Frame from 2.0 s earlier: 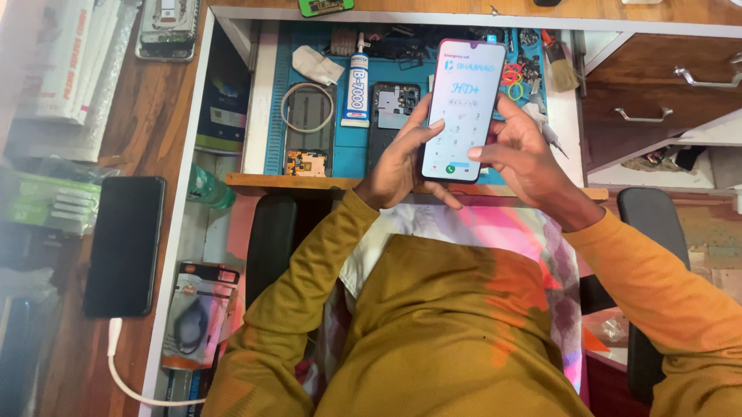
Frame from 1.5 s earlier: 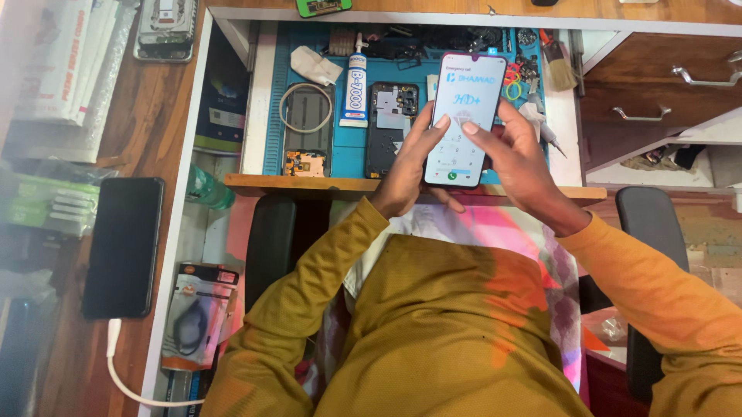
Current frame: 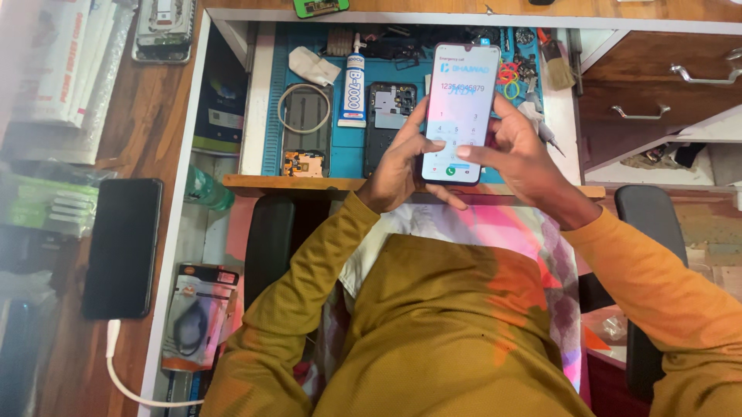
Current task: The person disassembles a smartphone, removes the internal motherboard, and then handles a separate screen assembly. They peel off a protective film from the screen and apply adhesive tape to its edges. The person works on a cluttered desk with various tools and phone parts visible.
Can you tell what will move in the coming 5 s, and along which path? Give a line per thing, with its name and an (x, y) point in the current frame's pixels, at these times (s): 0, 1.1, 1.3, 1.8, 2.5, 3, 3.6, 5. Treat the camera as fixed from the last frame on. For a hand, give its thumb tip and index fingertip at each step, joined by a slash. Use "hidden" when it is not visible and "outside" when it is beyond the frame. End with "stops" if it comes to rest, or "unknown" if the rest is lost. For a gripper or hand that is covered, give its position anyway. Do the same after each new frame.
smartphone body with exposed motherboard: (460, 114) (464, 114) (466, 117) (454, 110) (456, 111) (454, 114) (434, 141) (442, 169)
phone screen assembly with silver back: (460, 112) (464, 112) (466, 117) (454, 109) (456, 110) (454, 114) (430, 141) hidden
left hand: (433, 143)/(439, 90) (442, 140)/(439, 88) (444, 135)/(440, 93) (414, 108)/(440, 81) (411, 108)/(442, 81) (420, 115)/(441, 93) (447, 139)/(435, 89) (432, 123)/(489, 132)
right hand: (460, 154)/(459, 91) (462, 147)/(467, 90) (479, 130)/(477, 84) (462, 171)/(475, 68) (462, 172)/(487, 65) (462, 164)/(483, 72) (467, 148)/(456, 101) (455, 151)/(463, 135)

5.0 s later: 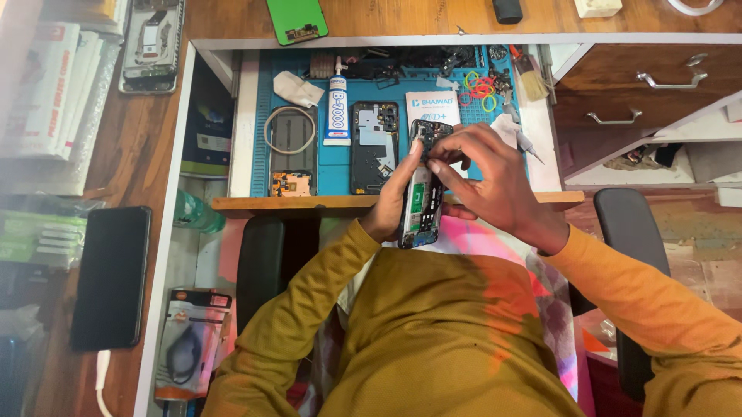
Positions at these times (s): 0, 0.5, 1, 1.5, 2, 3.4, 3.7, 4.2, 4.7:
smartphone body with exposed motherboard: (424, 183) (423, 183) (424, 184) (423, 185) (423, 183) (423, 184) (398, 164) (386, 160) (386, 163)
left hand: (411, 140)/(467, 145) (403, 140)/(463, 151) (402, 141)/(464, 146) (404, 143)/(457, 137) (408, 144)/(451, 127) (412, 144)/(446, 125) (360, 123)/(418, 106) (347, 120)/(401, 104) (347, 125)/(402, 112)
right hand: (434, 166)/(441, 151) (435, 161)/(443, 149) (434, 167)/(441, 155) (432, 170)/(437, 155) (434, 171)/(432, 163) (434, 172)/(435, 163) (433, 183)/(435, 171) (417, 212)/(415, 199) (417, 201)/(420, 192)

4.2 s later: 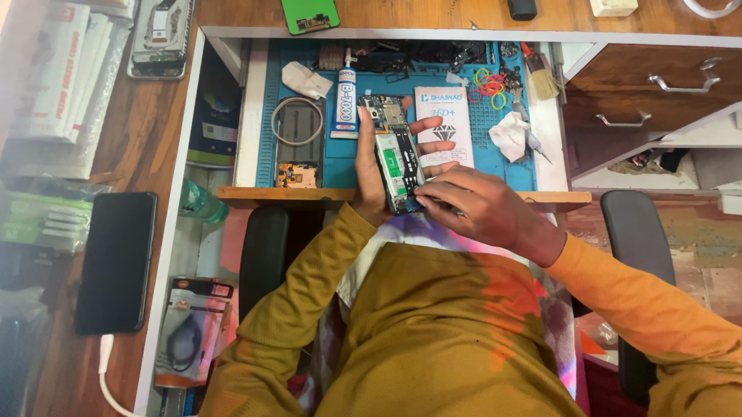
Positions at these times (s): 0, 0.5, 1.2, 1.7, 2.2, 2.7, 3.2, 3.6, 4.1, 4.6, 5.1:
smartphone body with exposed motherboard: (394, 154) (394, 156) (393, 157) (396, 158) (397, 159) (393, 155) (393, 157) (395, 156) (386, 153) (404, 157) (422, 154)
left hand: (355, 112)/(411, 97) (356, 117)/(411, 106) (359, 129)/(394, 101) (368, 126)/(397, 98) (368, 126)/(422, 125) (358, 117)/(400, 97) (358, 118)/(405, 104) (354, 114)/(407, 96) (344, 121)/(386, 87) (368, 129)/(395, 86) (423, 134)/(373, 88)
right hand: (424, 207)/(422, 193) (424, 196)/(428, 187) (425, 201)/(429, 195) (426, 207)/(431, 198) (428, 208)/(430, 197) (425, 207)/(423, 193) (428, 205)/(423, 191) (432, 193)/(430, 178) (419, 196)/(419, 151) (418, 216)/(422, 161) (436, 202)/(425, 156)

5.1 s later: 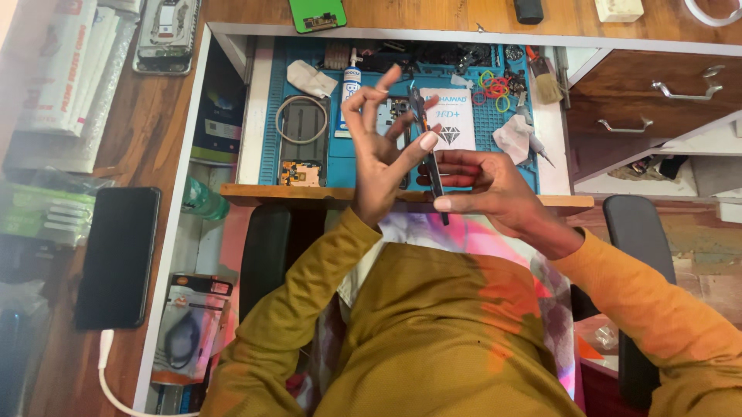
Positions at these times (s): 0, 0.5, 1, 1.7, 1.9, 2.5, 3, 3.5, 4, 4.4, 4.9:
smartphone body with exposed motherboard: (429, 156) (433, 160) (429, 162) (428, 164) (427, 163) (427, 164) (427, 163) (430, 163) (430, 165) (435, 159) (438, 144)
phone screen assembly with silver back: hidden hidden (425, 164) (424, 165) (423, 164) (424, 165) (424, 165) (425, 165) (422, 168) (422, 164) (410, 156)
left hand: (431, 136)/(382, 90) (434, 143)/(407, 92) (429, 147)/(400, 102) (423, 150)/(393, 111) (421, 149)/(393, 106) (421, 149)/(395, 106) (421, 148)/(394, 106) (420, 149)/(396, 109) (421, 150)/(392, 112) (423, 144)/(393, 84) (404, 137)/(369, 68)
right hand: (441, 205)/(431, 159) (448, 209)/(429, 163) (447, 211)/(430, 166) (448, 213)/(429, 168) (449, 210)/(431, 167) (449, 211)/(430, 169) (451, 209)/(431, 166) (452, 210)/(432, 167) (451, 210)/(432, 168) (455, 203)/(435, 161) (456, 194)/(441, 151)

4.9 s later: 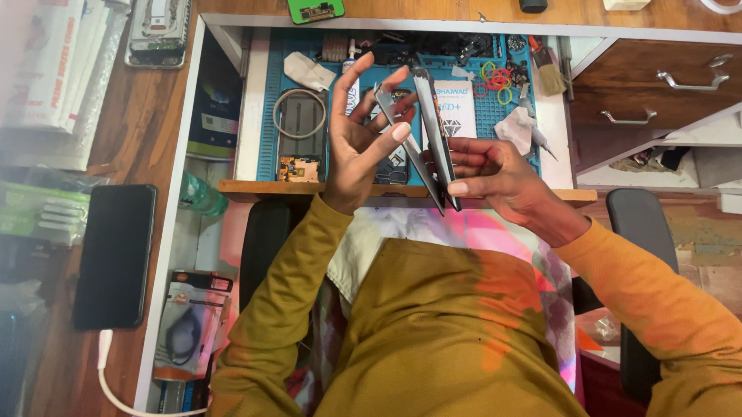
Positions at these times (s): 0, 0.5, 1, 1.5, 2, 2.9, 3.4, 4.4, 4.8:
smartphone body with exposed motherboard: (438, 138) (448, 130) (490, 119) (500, 115) (494, 77) (493, 79) (505, 79) (517, 68) (505, 52)
phone screen assembly with silver back: (409, 151) (389, 144) (389, 140) (384, 141) (392, 152) (409, 181) (410, 171) (414, 166) (407, 162)
left hand: (403, 131)/(367, 59) (374, 133)/(348, 44) (377, 142)/(356, 56) (367, 148)/(351, 54) (353, 104)/(397, 67) (378, 117)/(452, 98) (385, 116)/(409, 92) (418, 169)/(405, 70) (413, 153)/(396, 72)
right hand: (456, 189)/(441, 145) (450, 201)/(450, 131) (463, 198)/(458, 127) (461, 193)/(477, 119) (542, 87)/(479, 83) (545, 87)/(495, 82) (551, 85)/(500, 74) (566, 69)/(519, 54) (552, 51)/(492, 46)

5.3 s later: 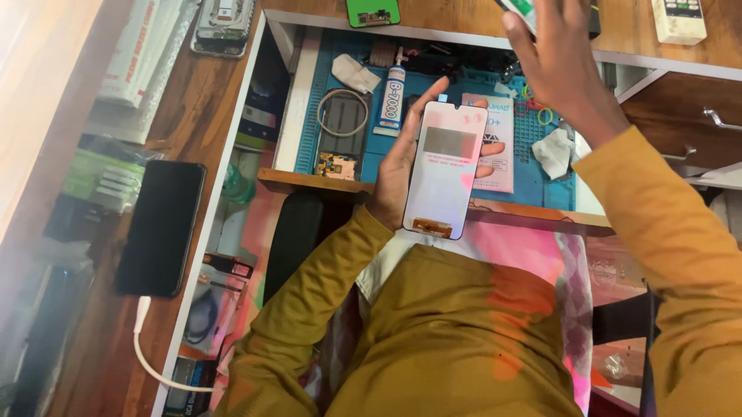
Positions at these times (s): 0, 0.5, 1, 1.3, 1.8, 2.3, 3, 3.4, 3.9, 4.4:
smartphone body with exposed motherboard: (522, 12) (498, 16) (480, 20) (483, 18) (483, 16) (493, 17) (494, 14) (517, 29) stops
phone screen assembly with silver back: (444, 170) (455, 180) (449, 180) (449, 181) (454, 180) (456, 183) (440, 186) (422, 171) (416, 184) (448, 188)
wooden tool drawer with blue mat: (452, 120) (452, 120) (452, 120) (452, 120) (452, 120) (452, 120) (452, 120) (450, 126) (443, 136) (452, 146)
left hand: (409, 114)/(445, 79) (419, 119)/(466, 92) (419, 119)/(459, 86) (423, 117)/(464, 88) (450, 178)/(472, 94) (446, 193)/(475, 102) (441, 183)/(452, 121) (419, 166)/(423, 110) (415, 173)/(418, 122) (415, 134)/(457, 114)

